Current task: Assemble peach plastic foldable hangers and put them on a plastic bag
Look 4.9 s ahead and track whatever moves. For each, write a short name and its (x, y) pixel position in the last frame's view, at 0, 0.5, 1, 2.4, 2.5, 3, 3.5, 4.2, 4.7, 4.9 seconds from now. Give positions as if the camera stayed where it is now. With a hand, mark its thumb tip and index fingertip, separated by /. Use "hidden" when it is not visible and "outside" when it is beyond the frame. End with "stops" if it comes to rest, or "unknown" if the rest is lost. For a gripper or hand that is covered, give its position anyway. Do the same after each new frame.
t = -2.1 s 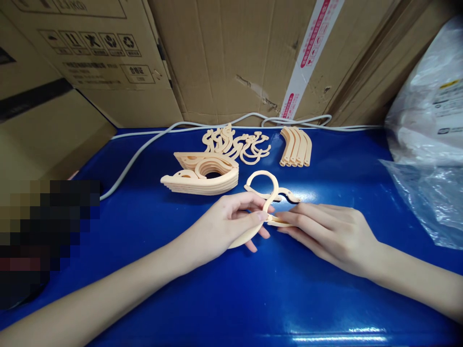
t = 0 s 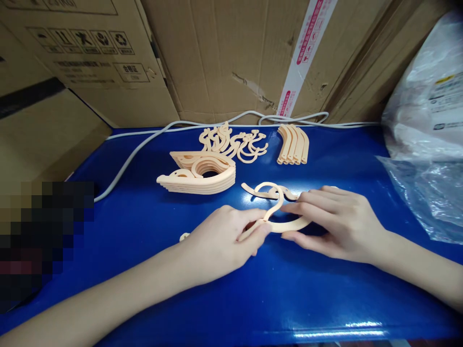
peach foldable hanger body with hook: (266, 224) (269, 225) (287, 225) (308, 196) (308, 196) (299, 200) (311, 195) stops
peach curved hanger clip: (275, 193) (275, 193) (275, 193) (267, 209) (267, 209) (267, 210) (269, 199) (263, 213) stops
left hand: (272, 226)/(259, 249) (275, 234)/(267, 239) (276, 247)/(280, 229) (263, 225)/(270, 212) (261, 224)/(270, 212) (249, 217)/(267, 210) (256, 212)/(271, 194) (265, 216)/(257, 221) (266, 213)/(262, 222) (265, 213)/(263, 223)
right hand: (286, 231)/(284, 214) (290, 223)/(289, 196) (300, 203)/(289, 202) (308, 186)/(300, 187) (307, 185)/(301, 187) (292, 214)/(283, 201) (287, 230)/(289, 228) (288, 223)/(285, 215) stops

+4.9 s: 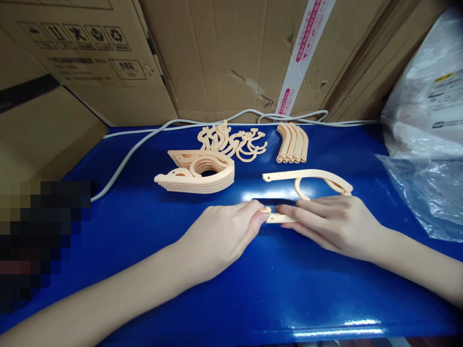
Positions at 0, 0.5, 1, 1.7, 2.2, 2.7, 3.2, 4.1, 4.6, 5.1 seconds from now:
peach foldable hanger body with hook: (313, 195) (310, 198) (308, 201) (310, 200) (310, 200) (310, 200) (309, 201) (301, 203) (296, 195) (297, 199)
peach curved hanger clip: (263, 210) (261, 221) (260, 220) (259, 219) (261, 221) (262, 220) (263, 226) hidden hidden hidden
left hand: (264, 212)/(263, 222) (263, 232)/(248, 229) (267, 226)/(248, 228) (268, 228)/(251, 228) (264, 230)/(250, 230) (261, 224)/(249, 228) (261, 223)/(247, 230) (266, 232)/(247, 238) (261, 220)/(244, 226) (258, 218)/(243, 224)
right hand: (290, 222)/(282, 212) (287, 226)/(280, 214) (287, 230)/(283, 223) (289, 230)/(282, 219) (288, 229)/(281, 218) (287, 227)/(283, 218) (288, 229)/(281, 220) (284, 231)/(278, 225) (304, 207)/(296, 201) (303, 196)/(296, 194)

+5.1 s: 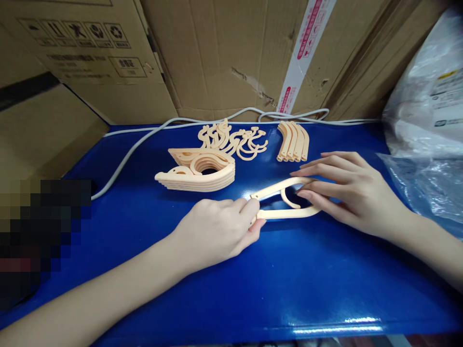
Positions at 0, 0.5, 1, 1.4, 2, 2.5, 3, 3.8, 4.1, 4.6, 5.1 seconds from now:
peach foldable hanger body with hook: (298, 197) (300, 203) (301, 204) (301, 205) (299, 203) (297, 202) (290, 204) (262, 239) (255, 232) (249, 226) (249, 224)
peach curved hanger clip: hidden (225, 202) (279, 214) (282, 225) (277, 218) (279, 219) (272, 214) (262, 206) stops
left hand: (259, 216)/(243, 222) (255, 242)/(254, 244) (259, 235)/(269, 237) (259, 232)/(270, 233) (267, 241)/(263, 230) (260, 231)/(268, 225) (255, 220)/(265, 220) (257, 218)/(253, 217) (253, 213)/(256, 212) (247, 208)/(251, 209) (249, 205)/(250, 206)
right hand: (304, 194)/(296, 192) (305, 189)/(289, 184) (305, 188)/(289, 180) (303, 189)/(290, 182) (299, 190)/(286, 181) (298, 193)/(284, 183) (296, 201)/(281, 192) (279, 257)/(272, 246) (281, 202)/(277, 200) (235, 144)/(230, 142) (228, 140)/(233, 144)

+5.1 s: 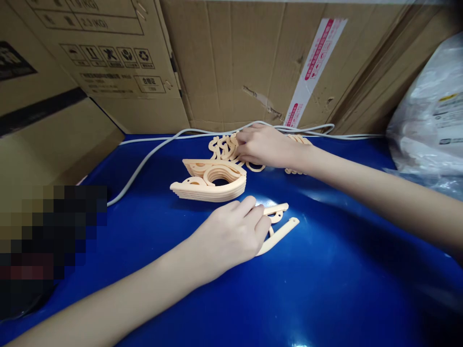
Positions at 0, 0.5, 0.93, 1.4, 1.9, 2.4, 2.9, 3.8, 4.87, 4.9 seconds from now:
peach foldable hanger body with hook: (262, 237) (263, 238) (262, 235) (264, 228) (254, 221) stops
peach curved hanger clip: (274, 217) (275, 219) (274, 217) (270, 208) hidden hidden hidden hidden hidden hidden
peach curved hanger clip: hidden (237, 148) (278, 114) (307, 195) (319, 202) (315, 205) (305, 212) (310, 222) (311, 231) (312, 231)
left hand: (263, 218)/(262, 218) (261, 221)/(262, 222) (256, 218)/(261, 219) (256, 214)/(260, 210) (282, 243)/(283, 221) (279, 237)/(273, 233) (278, 234)/(271, 236) (281, 233)/(275, 228) (280, 239)/(277, 231) (280, 238)/(277, 231)
right hand: (239, 152)/(243, 155) (238, 152)/(241, 156) (272, 127)/(268, 133) (304, 198)/(296, 191) (324, 207)/(301, 199) (319, 210)/(303, 210) (308, 222)/(288, 218) (303, 231)/(287, 232) (305, 234)/(287, 220) (305, 234)/(287, 221)

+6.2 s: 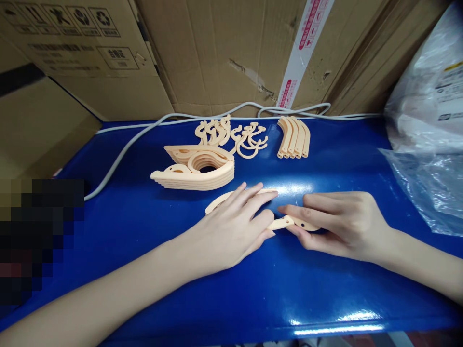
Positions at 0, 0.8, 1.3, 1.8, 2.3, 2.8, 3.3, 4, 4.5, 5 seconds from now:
peach foldable hanger body with hook: (242, 210) (253, 232) (253, 220) (253, 227) (257, 219) (261, 219) (262, 222) (283, 225) (277, 222) (278, 234)
peach curved hanger clip: hidden (266, 190) hidden hidden hidden hidden hidden (274, 197) (254, 230) (258, 241)
peach curved hanger clip: (303, 224) (329, 267) (304, 209) (273, 236) (278, 225) (279, 216) (279, 213) (291, 210) (273, 204) (282, 218)
left hand: (269, 232)/(267, 225) (260, 226)/(277, 204) (258, 219)/(272, 190) (260, 216)/(272, 190) (267, 217)/(273, 195) (242, 210)/(273, 193) (245, 211)/(278, 196) (253, 226)/(279, 196) (278, 261)/(274, 191) (274, 267)/(282, 208)
right hand: (294, 224)/(283, 214) (316, 313)/(298, 254) (296, 244)/(285, 201) (295, 279)/(278, 252) (299, 232)/(277, 228) (299, 221)/(277, 211) (297, 217)/(274, 205) (301, 200)/(278, 186) (292, 229)/(274, 191) (293, 205)/(280, 186)

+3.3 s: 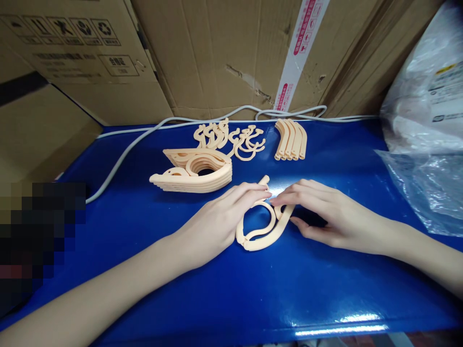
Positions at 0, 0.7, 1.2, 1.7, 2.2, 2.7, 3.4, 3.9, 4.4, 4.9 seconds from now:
peach foldable hanger body with hook: (259, 224) (279, 227) (274, 224) (275, 235) (274, 234) (194, 158) (196, 162) stops
peach curved hanger clip: hidden (271, 199) (251, 231) (255, 243) (250, 242) (168, 161) (173, 168) stops
peach curved hanger clip: (276, 215) (287, 211) (269, 206) (278, 220) (279, 217) (176, 147) (180, 149) stops
left hand: (242, 213)/(274, 198) (250, 228)/(275, 198) (274, 263)/(271, 193) (270, 269)/(278, 210) (251, 256)/(280, 206) (188, 177)/(198, 130) (194, 177)/(201, 138) (193, 180)/(199, 135) (175, 179)/(173, 131) (169, 180)/(167, 130)
right hand: (293, 219)/(270, 207) (297, 202)/(274, 188) (288, 231)/(270, 193) (289, 207)/(276, 188) (291, 208)/(275, 196) (285, 213)/(268, 196) stops

